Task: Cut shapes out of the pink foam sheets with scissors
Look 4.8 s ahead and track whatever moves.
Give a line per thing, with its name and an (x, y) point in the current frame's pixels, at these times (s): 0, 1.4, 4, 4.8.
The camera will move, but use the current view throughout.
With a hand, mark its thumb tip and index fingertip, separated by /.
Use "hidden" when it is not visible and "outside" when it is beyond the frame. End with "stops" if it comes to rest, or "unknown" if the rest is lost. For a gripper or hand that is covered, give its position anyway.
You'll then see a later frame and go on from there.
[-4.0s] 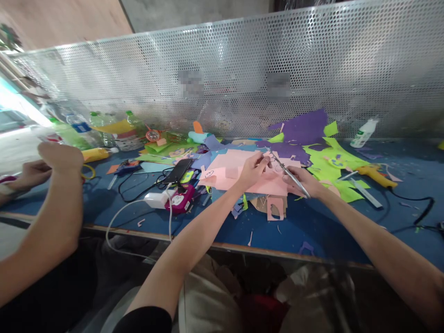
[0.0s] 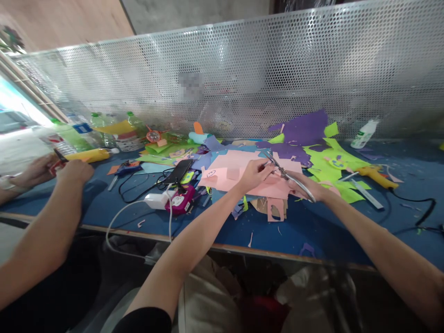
silver metal scissors: (289, 177) hidden (302, 172) (296, 177)
small pink foam piece: (272, 166) (278, 175) (262, 160) (266, 164)
left hand: (276, 165)/(268, 175) (275, 177)/(273, 185) (262, 161)/(264, 167) (265, 166)/(263, 176)

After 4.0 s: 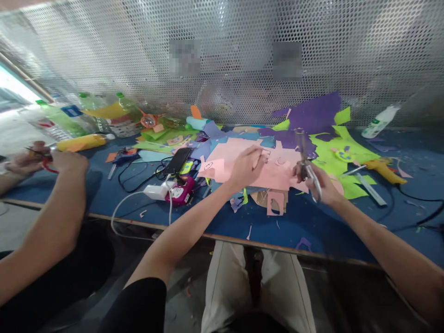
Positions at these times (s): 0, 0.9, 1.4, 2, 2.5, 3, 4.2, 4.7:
silver metal scissors: (307, 169) (299, 172) (291, 179) (291, 181) stops
small pink foam piece: (264, 154) (268, 158) (267, 164) (269, 164) (270, 164) (271, 164) (272, 166) (273, 168)
left hand: (265, 156)/(266, 162) (267, 161)/(264, 170) (266, 165)/(263, 177) (272, 161)/(272, 174) (273, 163)/(274, 176) (274, 163)/(274, 178) (276, 166)/(275, 181) (279, 167)/(276, 182)
right hand: (308, 181)/(296, 177) (295, 179)/(295, 182) (291, 191)/(287, 190) (293, 192)/(287, 192) (297, 193)/(287, 193) (297, 194)/(287, 194) (295, 197)/(290, 194) (298, 198)/(291, 196)

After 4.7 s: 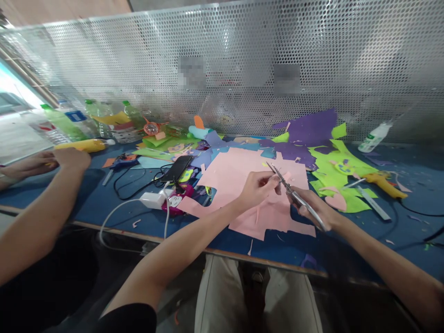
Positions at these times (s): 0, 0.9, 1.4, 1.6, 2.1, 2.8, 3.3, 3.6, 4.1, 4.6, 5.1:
silver metal scissors: (293, 193) (291, 193) (291, 193) (290, 192) (292, 188) (314, 171) (300, 184) (291, 192) stops
small pink foam piece: (276, 178) (275, 178) (277, 180) (277, 179) (278, 176) (285, 182) (272, 173) stops
left hand: (282, 177)/(279, 192) (279, 176)/(277, 192) (283, 178)/(280, 193) (283, 178)/(280, 193) (282, 176)/(276, 190) (290, 186)/(288, 187) (276, 174)/(274, 185) (276, 175)/(276, 183) stops
right hand: (303, 210)/(294, 207) (304, 210)/(291, 208) (304, 210)/(289, 206) (302, 210)/(290, 207) (285, 198)/(291, 201) (292, 186)/(298, 182) unknown

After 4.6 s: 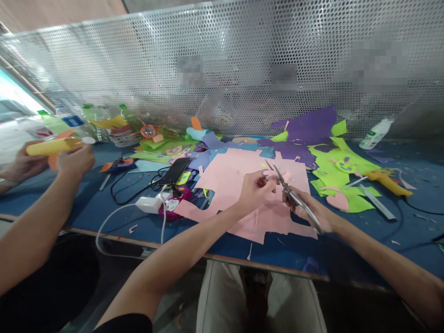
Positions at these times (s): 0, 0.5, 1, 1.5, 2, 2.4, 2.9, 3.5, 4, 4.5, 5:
left hand: (275, 179)/(277, 185) (278, 179)/(277, 186) (278, 176)/(276, 190) (280, 179)/(280, 190) (281, 180)/(280, 190) (270, 173)/(270, 188) (277, 178)/(272, 195) (279, 179)/(272, 197) (279, 179)/(272, 197) (279, 177)/(277, 188) (276, 176)/(275, 188)
right hand: (298, 210)/(285, 205) (301, 210)/(288, 206) (298, 209)/(293, 208) (299, 210)/(292, 208) (294, 208)/(295, 209) (294, 198)/(290, 198) (299, 206)/(293, 207) (299, 206)/(293, 209) (299, 206)/(293, 209) (296, 204)/(295, 207) (295, 205)/(294, 207)

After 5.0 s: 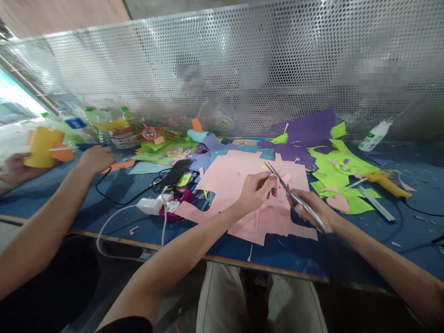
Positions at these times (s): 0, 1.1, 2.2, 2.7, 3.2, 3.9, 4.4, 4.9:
silver metal scissors: (293, 194) (292, 194) hidden (293, 196) (298, 185) (305, 179) (302, 186) (293, 193)
small pink foam piece: (274, 177) (275, 179) (276, 183) (277, 183) (274, 177) (284, 186) (279, 178) (275, 179)
left hand: (276, 178)/(275, 190) (278, 179)/(273, 194) (285, 184)/(274, 199) (285, 184)/(273, 199) (275, 176)/(270, 191) (287, 191)/(286, 191) (286, 183)/(282, 187) (283, 181)/(281, 188)

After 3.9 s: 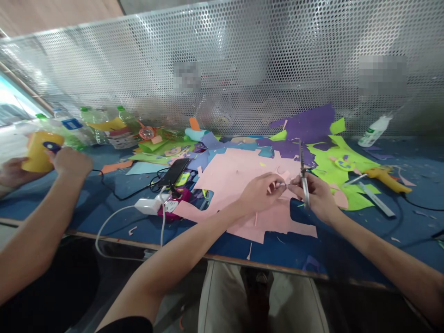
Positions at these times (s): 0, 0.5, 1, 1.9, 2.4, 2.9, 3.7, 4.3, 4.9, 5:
silver metal scissors: (304, 176) (301, 183) (292, 190) stops
small pink foam piece: (283, 184) (278, 176) (274, 177) (276, 176) (272, 173) (273, 175) (271, 169) stops
left hand: (286, 189)/(285, 189) (285, 180)/(281, 185) (282, 179)/(280, 185) (282, 177)/(281, 187) (281, 175)/(279, 181) (282, 176)/(279, 182) (280, 172)/(275, 180) (281, 174)/(273, 183) stops
right hand: (290, 186)/(295, 185) (291, 192)/(293, 193) (286, 201)/(290, 202) (290, 201)/(295, 205) (288, 199)/(294, 202) (288, 201)/(290, 202) (287, 198)/(291, 201) (286, 199)/(290, 202) (287, 203)/(287, 202) (288, 204)/(287, 203)

